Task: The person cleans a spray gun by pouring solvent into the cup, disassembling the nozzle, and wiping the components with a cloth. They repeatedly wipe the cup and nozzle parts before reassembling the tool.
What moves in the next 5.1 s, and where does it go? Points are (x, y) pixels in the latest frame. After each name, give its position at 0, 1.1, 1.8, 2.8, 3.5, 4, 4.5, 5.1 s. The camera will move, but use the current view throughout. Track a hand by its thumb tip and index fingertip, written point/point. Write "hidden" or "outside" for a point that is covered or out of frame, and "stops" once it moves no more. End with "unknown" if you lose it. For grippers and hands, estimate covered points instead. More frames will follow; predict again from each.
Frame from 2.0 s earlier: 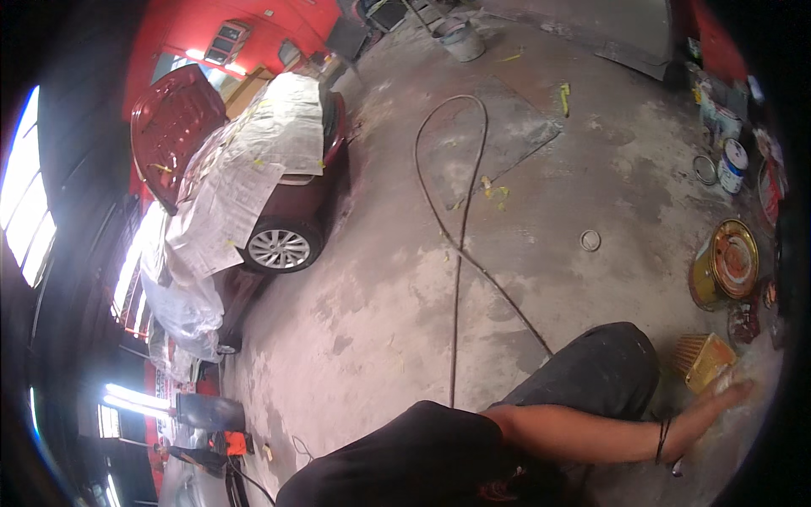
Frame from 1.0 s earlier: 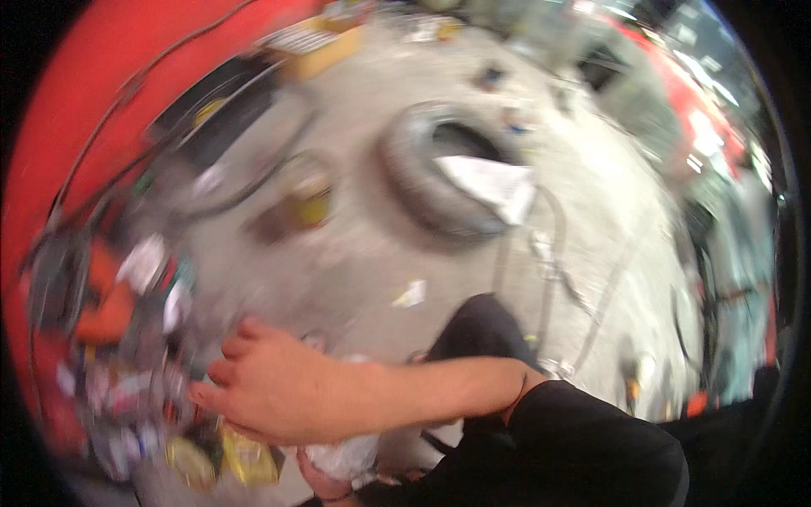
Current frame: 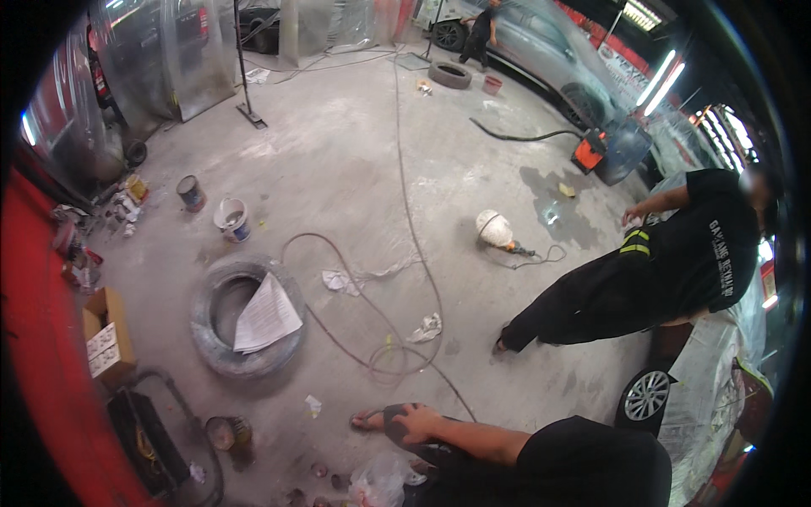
clear plastic bag: (380, 482) outside outside outside outside outside outside (282, 492)
left hand: (338, 469)/(350, 462) outside unknown
right hand: (409, 440)/(396, 419) (506, 331)/(499, 316) outside outside outside outside outside outside

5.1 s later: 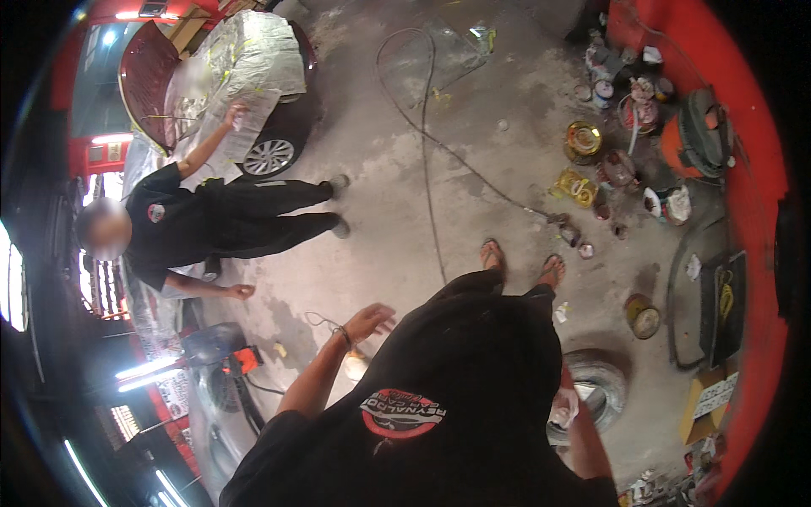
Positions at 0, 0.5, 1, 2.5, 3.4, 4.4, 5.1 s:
gravity-feed spray gun with metal cup: (566, 231) (566, 231) (566, 231) (566, 231) (563, 227) (586, 309) (554, 344)
clear plastic bag: (565, 408) (519, 391) hidden hidden hidden hidden hidden
long air hose: (423, 133) (423, 133) (423, 133) (423, 133) (423, 133) (547, 197) (577, 245)
left hand: (387, 312)/(393, 313) (366, 359)/(370, 353) (422, 288)/(429, 282) (614, 379)/(610, 382) (583, 228)/(580, 219) (588, 285)/(589, 284) (619, 327)/(621, 315)
right hand: (551, 361)/(544, 345) (515, 341)/(518, 315) (522, 403)/(533, 387) (672, 330)/(668, 319) (637, 244)/(635, 242) (603, 269)/(590, 262) (604, 314)/(595, 317)

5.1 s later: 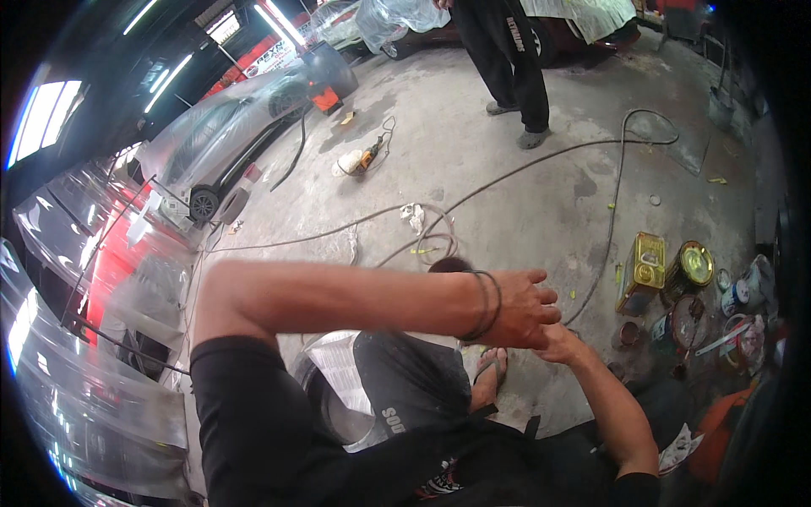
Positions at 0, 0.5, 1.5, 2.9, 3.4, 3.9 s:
gravity-feed spray gun with metal cup: (450, 266) (477, 276) (530, 253) (595, 242) (615, 222) (608, 218)
long air hose: (615, 209) (626, 216) (643, 233) (623, 317) (664, 193) (659, 190)
left hand: (515, 347)/(539, 343) (494, 314)/(469, 286) (430, 429)/(427, 408) (567, 399)/(587, 378) (673, 290)/(634, 258) (641, 272)/(614, 243)
right hand: (517, 339)/(509, 325) (512, 330)/(516, 324) (529, 304)/(531, 309) (597, 287)/(596, 305) (625, 276)/(635, 281) (610, 289)/(626, 270)

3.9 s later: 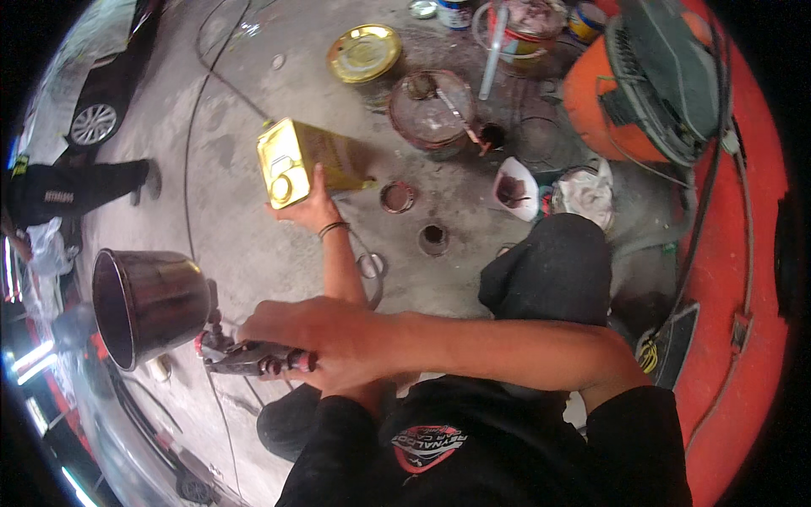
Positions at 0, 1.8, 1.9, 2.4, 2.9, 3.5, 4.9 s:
gravity-feed spray gun with metal cup: (188, 319) (275, 365) (273, 361) (260, 363) (254, 344) (295, 315) (197, 319)
yellow rectangular thinner can: (308, 161) (201, 474) (194, 473) (160, 474) (157, 472) (206, 413) (270, 354)
long air hose: (234, 91) (260, 232) (267, 224) (269, 219) (261, 220) (250, 216) (106, 238)
left hand: (317, 166)/(270, 189) (202, 468)/(158, 392) (196, 460)/(155, 381) (173, 448)/(131, 351) (174, 446)/(123, 343) (220, 425)/(168, 387) (354, 349)/(334, 317)
right hand: (271, 381)/(250, 345) (326, 376)/(308, 362) (326, 377)/(310, 361) (313, 384)/(302, 364) (308, 372)/(299, 354) (338, 353)/(327, 331) (251, 369)/(266, 348)

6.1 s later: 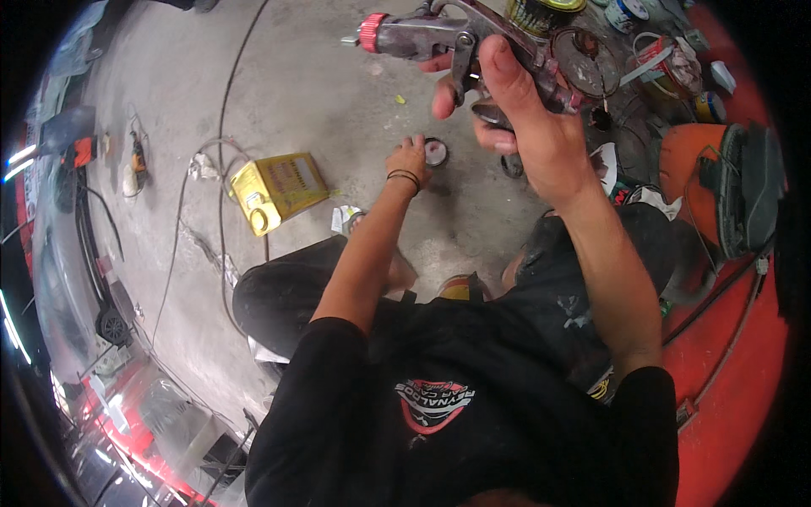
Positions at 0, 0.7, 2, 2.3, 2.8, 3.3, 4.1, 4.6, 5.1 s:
gravity-feed spray gun with metal cup: (456, 38) (352, 130) outside outside outside outside (389, 36) (380, 55) (396, 51)
round spray gun cup lid: (435, 153) (409, 187) hidden hidden hidden hidden (298, 106) (294, 110) (309, 116)
long air hose: (231, 82) (485, 43) outside outside outside outside outside outside outside
left hand: (424, 167)/(419, 144) (402, 182)/(391, 182) (479, 166)/(494, 150) (479, 166)/(496, 147) (485, 166)/(498, 145) (475, 156)/(483, 142) (256, 85)/(309, 54) (260, 84)/(317, 59) (277, 94)/(331, 68)
right hand: (473, 48)/(431, 76) (366, 237)/(357, 231) (474, 37)/(428, 67) (481, 31)/(432, 60) (476, 39)/(438, 62) (476, 40)/(435, 64) (400, 102)/(432, 130) (397, 129)/(432, 140) (416, 128)/(431, 135)

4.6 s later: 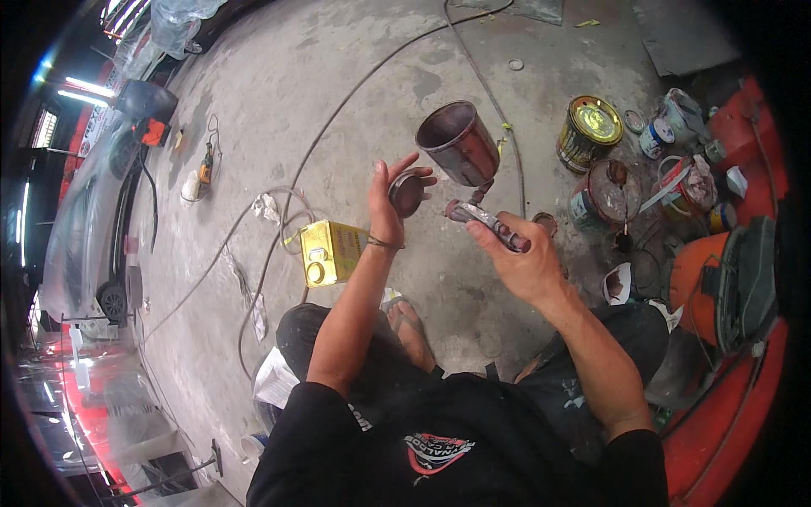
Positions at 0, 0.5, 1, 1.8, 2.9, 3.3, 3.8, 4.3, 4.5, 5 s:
gravity-feed spray gun with metal cup: (473, 174) (486, 174) (471, 173) (485, 173) (482, 181) (476, 183) (468, 198) (447, 211) (451, 216) (495, 195)
round spray gun cup lid: (405, 194) (415, 199) (419, 201) (416, 197) (424, 188) (425, 185) (429, 204) (414, 208) (410, 219) (430, 200)
long air hose: (482, 79) (503, 94) (504, 65) (500, 64) (500, 67) (488, 65) (444, 73) (428, 82) (447, 97) (456, 80)
left hand: (374, 161)/(417, 157) (387, 175)/(427, 168) (390, 180)/(425, 179) (385, 181)/(422, 175) (399, 173)/(412, 164) (403, 175)/(419, 169) (411, 196)/(410, 180) (410, 210)/(404, 188) (409, 218)/(399, 190) (447, 220)/(416, 176)
right hand: (473, 230)/(492, 245) (488, 232)/(493, 240) (476, 231)/(488, 245) (478, 235)/(485, 241) (479, 242)/(493, 251) (475, 248)/(488, 253) (465, 262)/(486, 276) (444, 279)/(467, 285) (455, 275)/(474, 276) (492, 252)/(504, 271)

